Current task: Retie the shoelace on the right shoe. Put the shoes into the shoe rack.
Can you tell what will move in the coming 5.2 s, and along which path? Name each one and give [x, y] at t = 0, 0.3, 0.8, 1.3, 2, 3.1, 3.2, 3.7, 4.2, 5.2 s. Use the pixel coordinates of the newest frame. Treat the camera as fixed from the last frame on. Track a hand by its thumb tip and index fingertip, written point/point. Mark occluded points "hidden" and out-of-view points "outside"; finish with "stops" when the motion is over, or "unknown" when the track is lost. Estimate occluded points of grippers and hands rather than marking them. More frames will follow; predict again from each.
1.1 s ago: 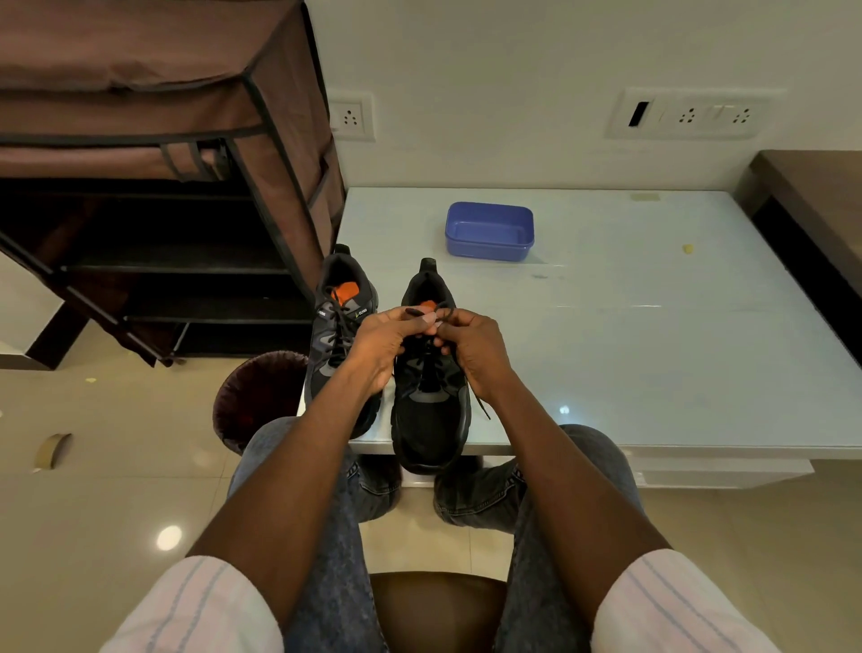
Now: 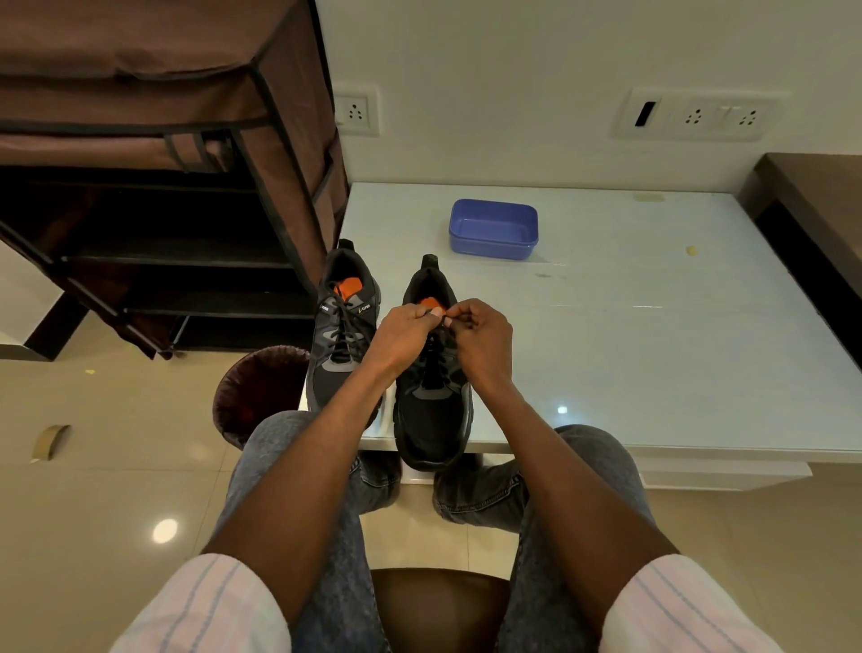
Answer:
black sneaker with orange insole: [431, 366] [432, 367] [430, 365] [430, 365] [425, 362] [451, 363] [452, 361] [456, 362] [383, 295] [394, 346]
black sneaker with orange insole: [343, 334] [343, 334] [343, 334] [343, 334] [348, 336] [382, 357] [382, 355] [385, 358] [452, 369] [479, 356]
left hand: [438, 308]/[443, 333] [429, 300]/[437, 326] [405, 290]/[418, 314] [383, 291]/[393, 315] [386, 367]/[317, 335] [376, 314]/[353, 302] [371, 308]/[351, 293] [343, 298]/[331, 295] [320, 311]/[324, 330] [424, 394]/[401, 395]
right hand: [456, 320]/[446, 316] [453, 313]/[444, 326] [460, 328]/[460, 343] [482, 353]/[477, 367] [398, 383]/[447, 346] [427, 289]/[456, 294] [406, 277]/[432, 294] [408, 292]/[411, 294] [409, 328]/[391, 327] [449, 411]/[463, 401]

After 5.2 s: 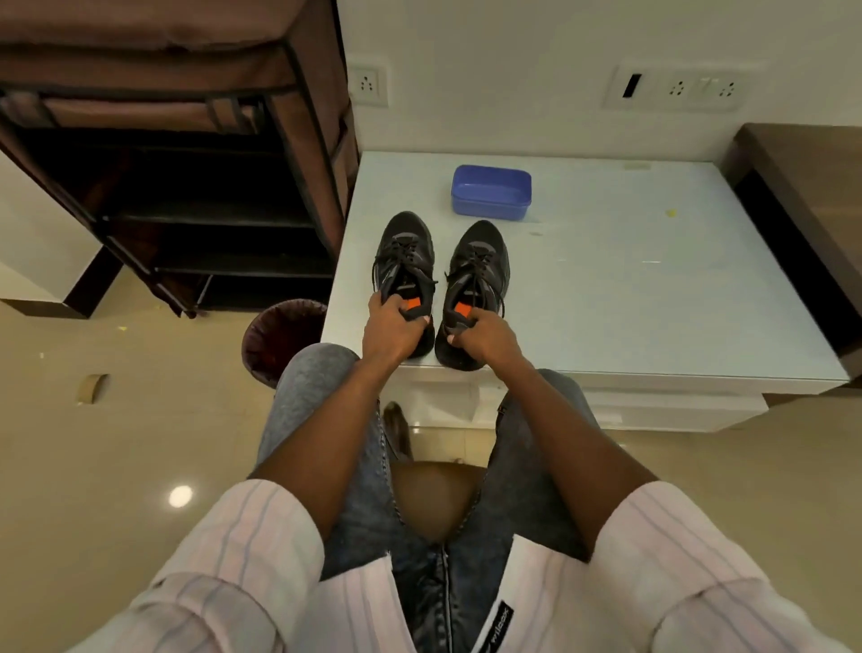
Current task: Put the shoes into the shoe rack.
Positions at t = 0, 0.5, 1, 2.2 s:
black sneaker with orange insole: [404, 280] [405, 269] [395, 244] [157, 172]
black sneaker with orange insole: [474, 288] [463, 265] [460, 228] [239, 185]
left hand: [429, 320]/[410, 321] [425, 330]/[414, 324] [413, 287]/[380, 288] [143, 204]/[150, 211]
right hand: [449, 337]/[462, 330] [446, 335]/[463, 327] [448, 275]/[462, 288] [212, 232]/[223, 230]

